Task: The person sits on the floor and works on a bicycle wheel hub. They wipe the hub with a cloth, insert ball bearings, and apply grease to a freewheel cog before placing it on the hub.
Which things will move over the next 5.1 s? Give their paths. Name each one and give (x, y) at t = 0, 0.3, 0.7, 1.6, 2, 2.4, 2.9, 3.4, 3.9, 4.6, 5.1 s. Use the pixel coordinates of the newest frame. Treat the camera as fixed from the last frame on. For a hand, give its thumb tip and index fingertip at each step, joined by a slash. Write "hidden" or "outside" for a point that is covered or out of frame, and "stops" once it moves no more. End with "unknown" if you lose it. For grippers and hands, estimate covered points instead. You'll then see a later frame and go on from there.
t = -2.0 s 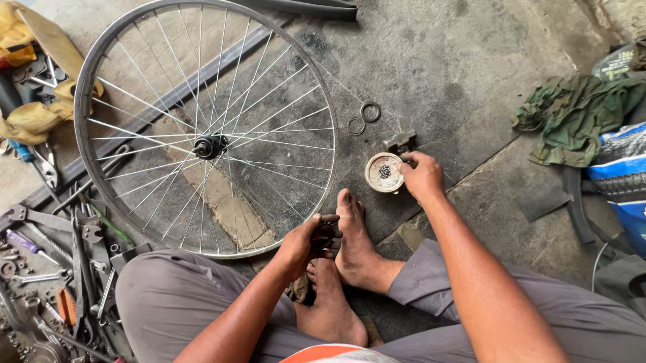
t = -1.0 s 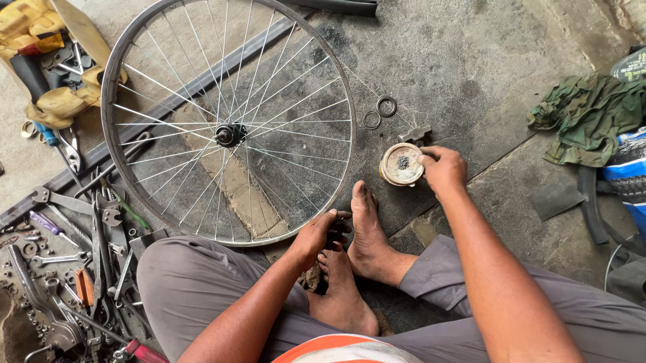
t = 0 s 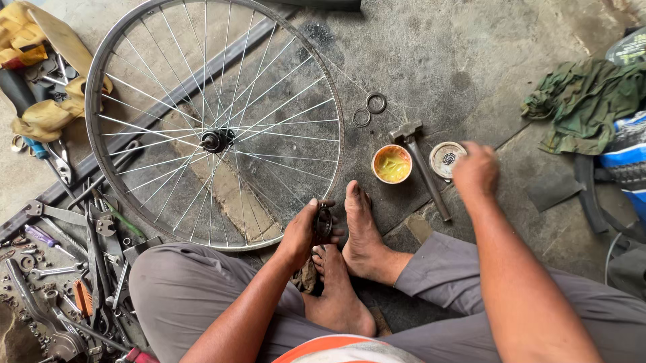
dark toothed freewheel cog: (323, 223) (324, 225) (319, 228) (326, 228) (329, 274) (337, 288) (335, 286) (339, 291) (336, 290) (339, 292) (337, 296)
orange tub of yellow grease: (392, 164) (392, 164) (387, 169) (384, 177) stops
left hand: (312, 202)/(333, 203) (324, 211)/(330, 202) (320, 213)/(323, 199) (314, 231)/(329, 205) (298, 277)/(334, 242) (312, 291)/(340, 253) (314, 317)/(328, 247) (315, 318)/(334, 249) (335, 340)/(332, 249) (344, 351)/(330, 266) (345, 357)/(322, 263)
right hand: (461, 159)/(464, 146) (411, 188)/(403, 169) (413, 179)/(405, 167) (403, 203)/(389, 188) (370, 292)/(348, 268) (383, 299)/(366, 303) (380, 328)/(359, 306) (387, 305)/(364, 295) (384, 325)/(365, 299) (382, 318)/(363, 303) (368, 336)/(357, 291)

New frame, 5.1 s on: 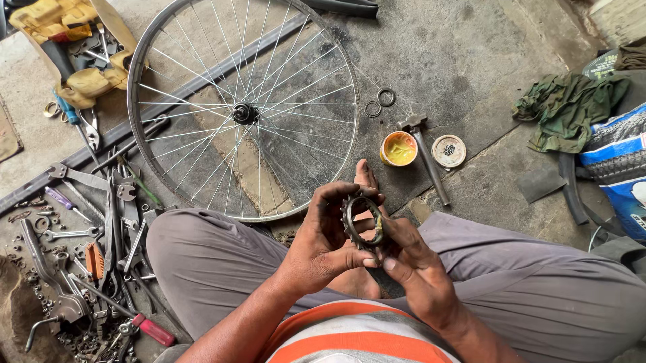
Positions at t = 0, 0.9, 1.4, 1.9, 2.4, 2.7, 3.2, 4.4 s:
dark toothed freewheel cog: (362, 221) (365, 229) (365, 229) (368, 234) (367, 231) (365, 233) (363, 225) (363, 227)
left hand: (372, 263)/(353, 187) (380, 267)/(360, 207) (385, 275)/(351, 201) (386, 265)/(360, 217) (394, 267)/(356, 212) (393, 271)/(354, 214) (362, 234)/(359, 219) (335, 224)/(361, 192)
right hand: (386, 265)/(379, 222) (402, 273)/(384, 251) (394, 266)/(386, 233) (403, 262)/(386, 242) (434, 274)/(386, 226) (451, 277)/(390, 235) (450, 256)/(375, 245) (423, 279)/(384, 223)

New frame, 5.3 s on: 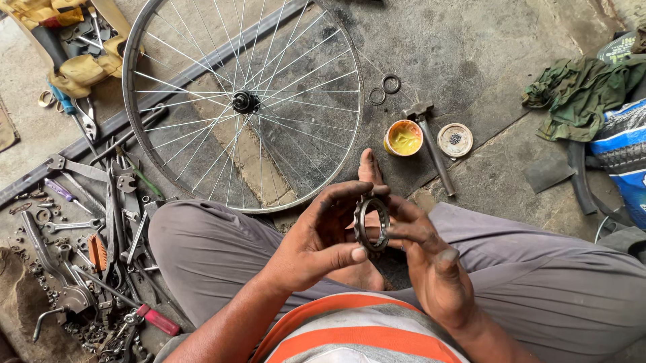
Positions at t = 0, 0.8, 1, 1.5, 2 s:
dark toothed freewheel cog: (372, 223) (342, 203) (325, 201) stops
left hand: (363, 253)/(367, 185) (339, 216)/(340, 181) (321, 203)/(322, 181) (325, 197)/(325, 181) (325, 197)/(325, 184)
right hand: (454, 253)/(389, 235) (430, 170)/(433, 147) (430, 162)/(421, 133) (402, 163)/(400, 112) (437, 137)/(429, 122)

